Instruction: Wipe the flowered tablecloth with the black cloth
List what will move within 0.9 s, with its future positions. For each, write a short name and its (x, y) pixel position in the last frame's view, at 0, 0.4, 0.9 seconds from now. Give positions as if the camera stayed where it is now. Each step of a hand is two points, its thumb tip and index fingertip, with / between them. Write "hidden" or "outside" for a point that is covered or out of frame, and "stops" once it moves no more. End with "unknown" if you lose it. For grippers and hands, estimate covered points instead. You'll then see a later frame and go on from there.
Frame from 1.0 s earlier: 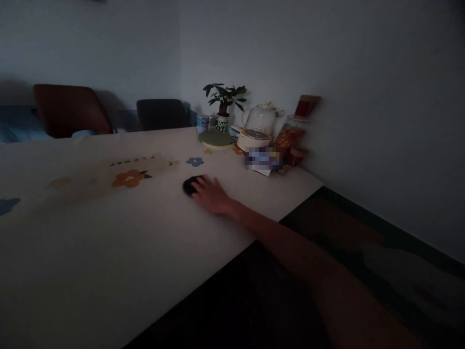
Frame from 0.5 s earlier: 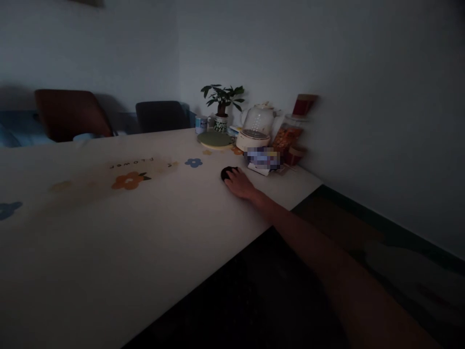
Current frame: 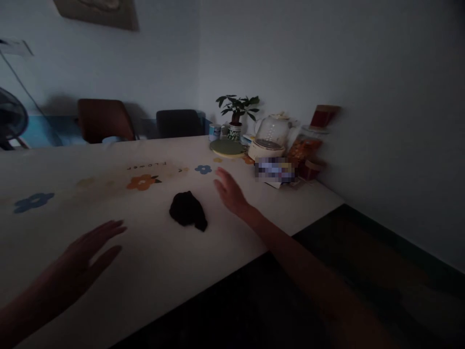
black cloth: (187, 210) (195, 205) (221, 177)
left hand: (115, 247)/(128, 227) (206, 219)/(202, 201) (235, 182)/(230, 176)
right hand: (212, 179)/(210, 174) (259, 170)/(250, 174) (251, 172)/(246, 181)

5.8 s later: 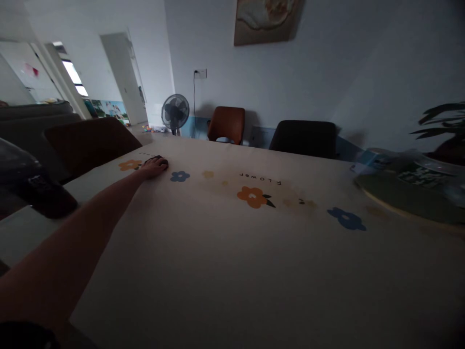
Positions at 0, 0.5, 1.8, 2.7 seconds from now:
black cloth: (159, 163) (174, 194) (156, 257) outside
left hand: (165, 165)/(163, 160) (176, 208)/(182, 195) (141, 287)/(161, 262) outside

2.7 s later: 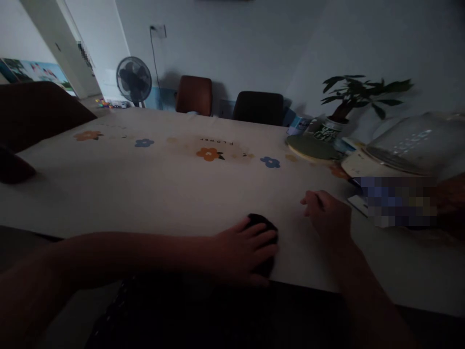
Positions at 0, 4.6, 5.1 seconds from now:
black cloth: (262, 242) (232, 154) (287, 168)
left hand: (268, 284)/(277, 246) (240, 162)/(240, 156) (303, 178)/(294, 169)
right hand: (308, 194)/(304, 203) (302, 193)/(304, 206) (316, 191)/(318, 205)

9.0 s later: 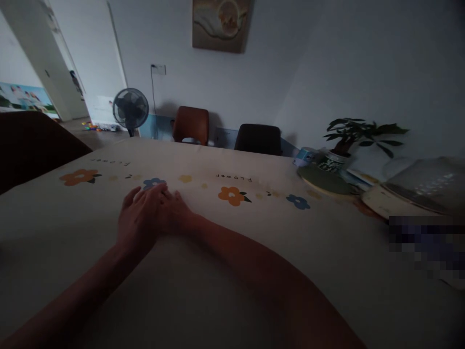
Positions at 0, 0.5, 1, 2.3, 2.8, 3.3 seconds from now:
black cloth: (193, 199) (193, 186) (286, 196) (328, 262) (292, 207) hidden
right hand: (148, 220)/(146, 200) (194, 184)/(191, 182) (288, 193)/(283, 192) (322, 276)/(319, 248) (291, 211)/(292, 201) unknown

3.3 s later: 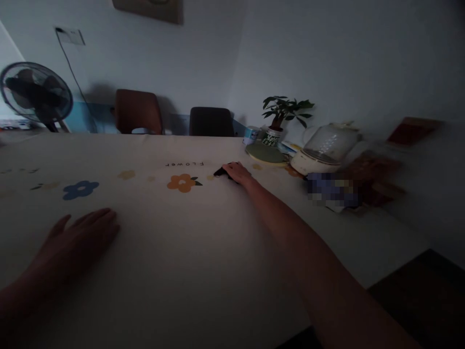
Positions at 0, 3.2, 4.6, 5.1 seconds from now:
black cloth: hidden (199, 164) (228, 162) (274, 177)

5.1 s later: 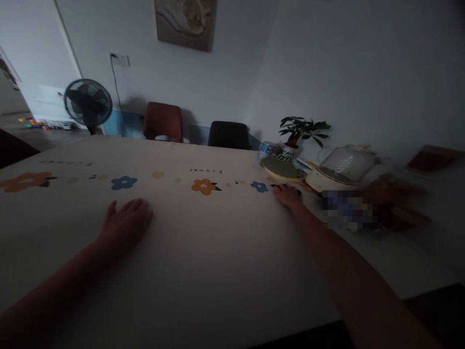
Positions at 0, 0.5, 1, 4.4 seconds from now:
black cloth: (288, 191) (244, 197) (147, 245) (276, 192)
left hand: (146, 212)/(148, 211) (146, 210)/(147, 212) (132, 202)/(134, 197) unknown
right hand: (272, 190)/(277, 187) (237, 202)/(234, 195) (138, 285)/(131, 257) (267, 191)/(264, 192)

